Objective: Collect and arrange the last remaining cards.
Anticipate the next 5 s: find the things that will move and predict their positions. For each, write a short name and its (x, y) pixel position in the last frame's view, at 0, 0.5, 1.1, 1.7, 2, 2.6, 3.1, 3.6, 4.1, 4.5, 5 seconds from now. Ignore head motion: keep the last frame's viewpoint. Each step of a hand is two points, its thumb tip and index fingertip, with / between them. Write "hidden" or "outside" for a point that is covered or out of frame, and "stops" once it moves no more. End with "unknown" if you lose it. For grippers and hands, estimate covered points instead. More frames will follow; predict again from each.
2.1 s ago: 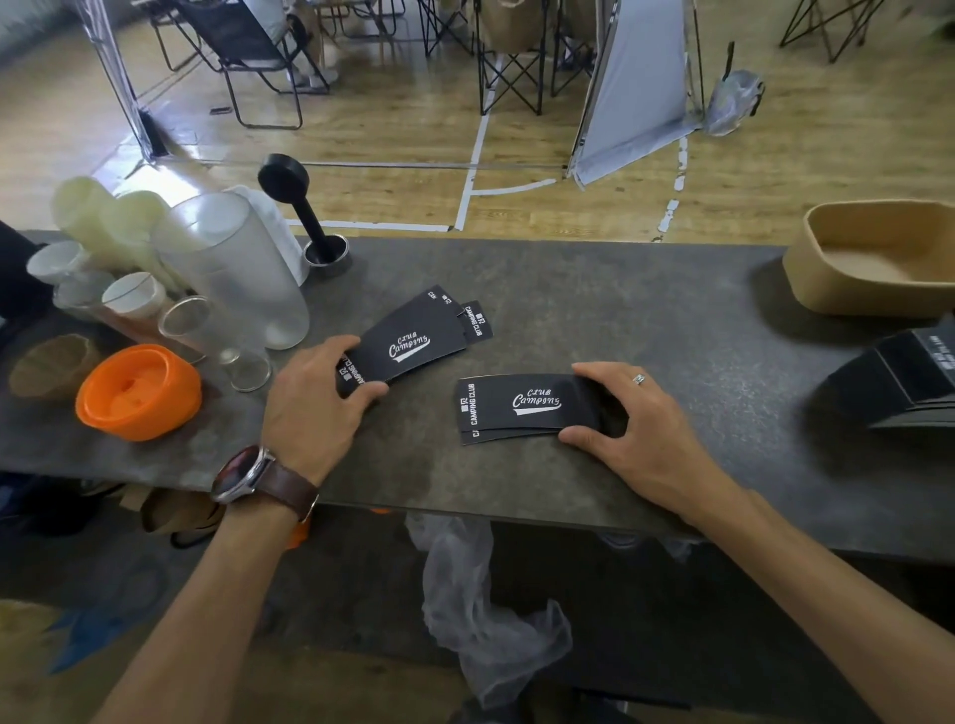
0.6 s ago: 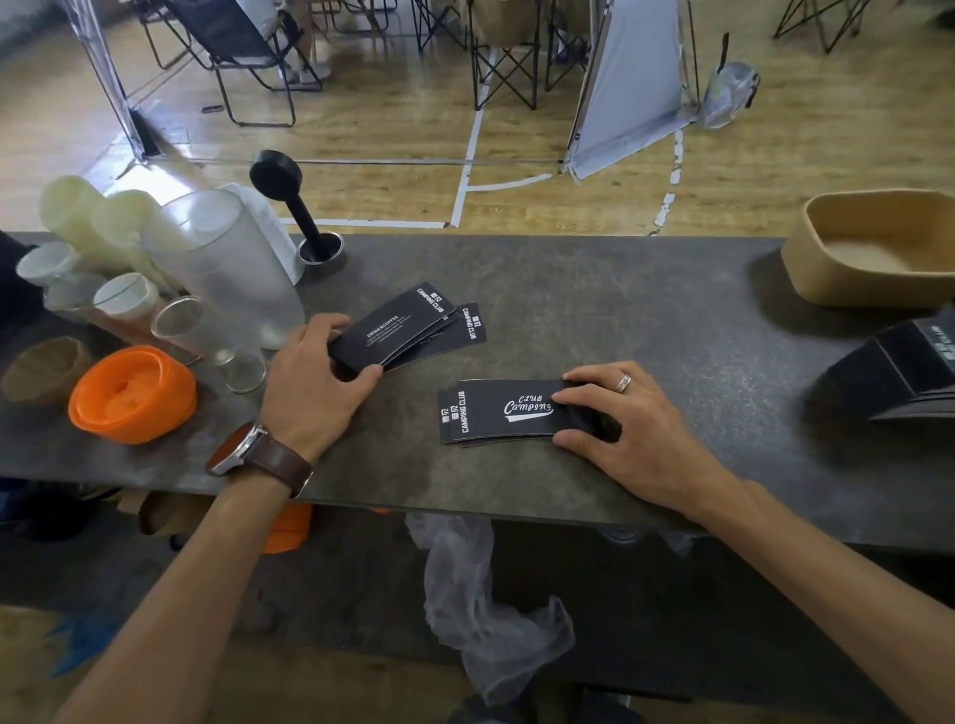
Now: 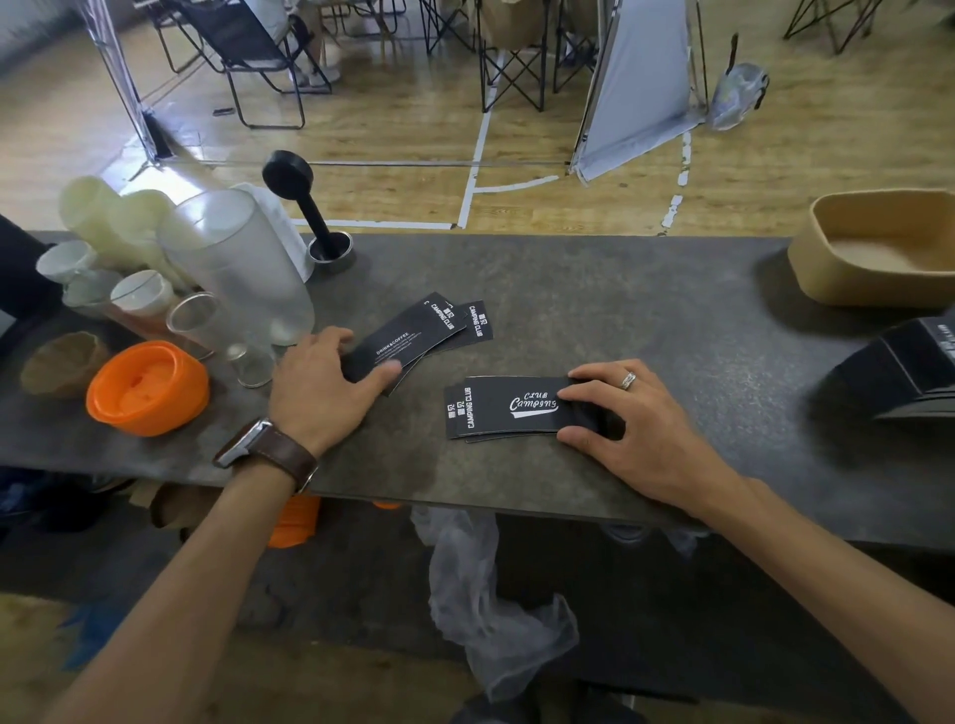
few loose black cards: (412, 336) (432, 329) (410, 326) (396, 368) (473, 383) (467, 400) (498, 405) hidden hidden hidden hidden
thin stack of black cards: (525, 406) (526, 405) (524, 407) (526, 405) (534, 410) (553, 409) (542, 409) (530, 405) (539, 383) stops
left hand: (393, 367)/(350, 337) (417, 366)/(378, 331) (387, 358)/(381, 319) (385, 371)/(408, 364) (468, 370)/(465, 363) (443, 438)/(427, 366) (474, 444)/(458, 383) (497, 450)/(478, 382) (480, 400)/(476, 376) (488, 402)/(487, 382) (513, 402)/(499, 378)
right hand: (562, 431)/(560, 392) (563, 431)/(561, 392) (561, 432)/(562, 393) (561, 433)/(562, 392) (560, 432)/(567, 372) (560, 434)/(569, 367) (563, 434)/(571, 364) (562, 414)/(559, 358) (581, 395)/(584, 374) (580, 398)/(584, 384) (588, 395)/(588, 381)

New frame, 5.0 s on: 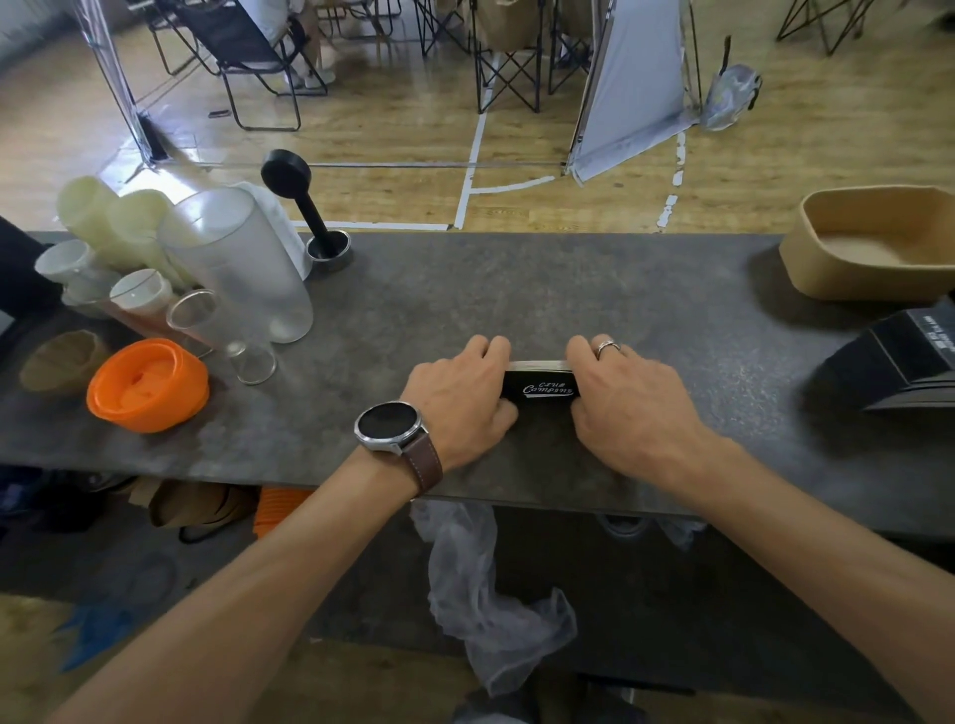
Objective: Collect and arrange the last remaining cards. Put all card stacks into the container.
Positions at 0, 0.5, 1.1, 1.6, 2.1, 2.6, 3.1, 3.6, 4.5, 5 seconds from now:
thin stack of black cards: (540, 381) (637, 396) (747, 419) (797, 429) outside outside outside hidden hidden hidden
left hand: (510, 396)/(496, 373) (609, 399)/(590, 380) (714, 422)/(697, 405) (755, 434)/(732, 418) outside outside outside/(954, 326) (923, 402)/outside (890, 410)/(943, 316) (881, 413)/(931, 312)
right hand: (584, 389)/(584, 375) (681, 395)/(690, 384) (800, 428)/(788, 409) (856, 432)/(854, 417) outside outside outside outside outside outside

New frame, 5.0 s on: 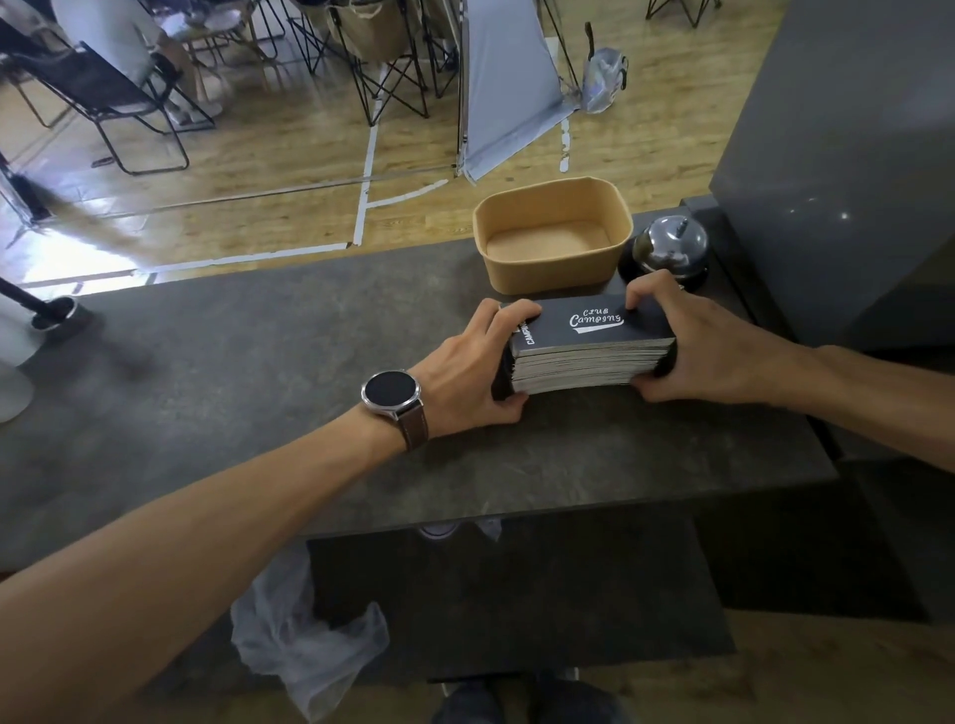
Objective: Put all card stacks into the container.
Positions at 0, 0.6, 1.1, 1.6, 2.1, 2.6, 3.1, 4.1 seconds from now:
thick stack of black cards: (588, 343) (575, 364) (559, 342) (571, 365) (570, 230) (547, 196) (555, 206) (552, 230)
tan paper container: (552, 236) (552, 236) (552, 236) (552, 236) (552, 236) (552, 236) (552, 236) (551, 259)
left hand: (527, 399)/(533, 303) (520, 415)/(525, 313) (529, 395)/(510, 270) (540, 412)/(526, 332) (534, 278)/(518, 195) (522, 240)/(510, 168) (526, 249)/(513, 181) (541, 290)/(530, 184)
right hand: (633, 390)/(621, 306) (624, 432)/(594, 317) (605, 394)/(568, 298) (587, 417)/(587, 318) (595, 290)/(607, 196) (569, 236)/(572, 165) (582, 246)/(575, 180) (546, 286)/(557, 182)

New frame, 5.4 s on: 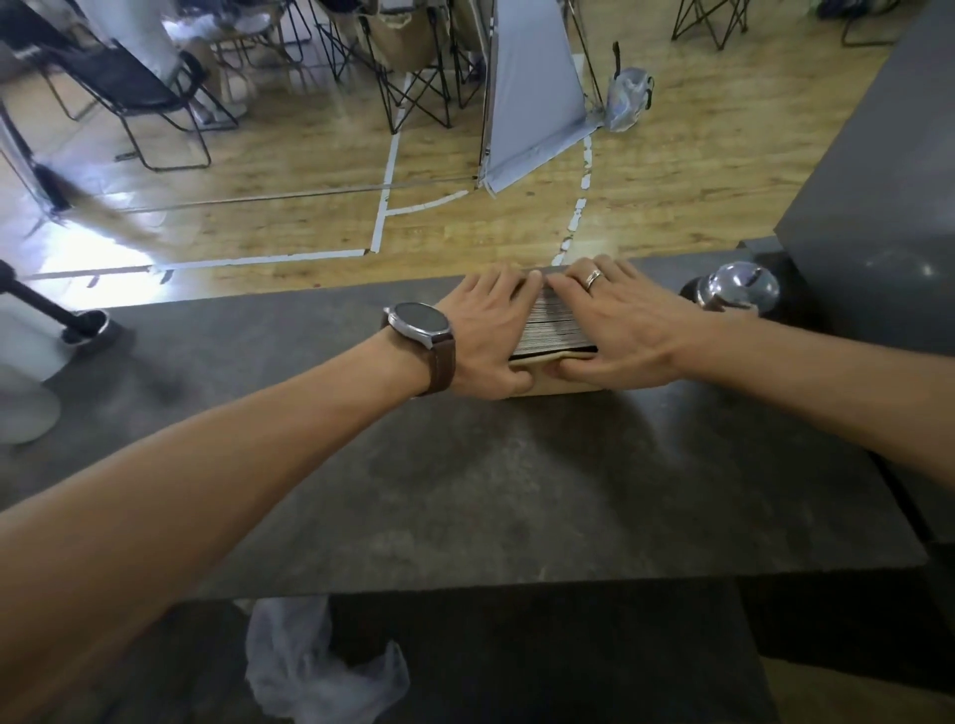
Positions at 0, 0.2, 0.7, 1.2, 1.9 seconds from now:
thick stack of black cards: (549, 322) (551, 328) (731, 360) (743, 392) (773, 390)
tan paper container: (552, 355) (554, 357) (728, 402) (742, 439) (761, 417)
left hand: (537, 376)/(536, 271) (555, 377)/(530, 265) (723, 425)/(694, 315) (734, 446)/(704, 298) (398, 456)/(357, 398)
right hand: (546, 367)/(552, 279) (541, 373)/(552, 267) (702, 415)/(707, 303) (720, 465)/(718, 304) (457, 447)/(487, 374)

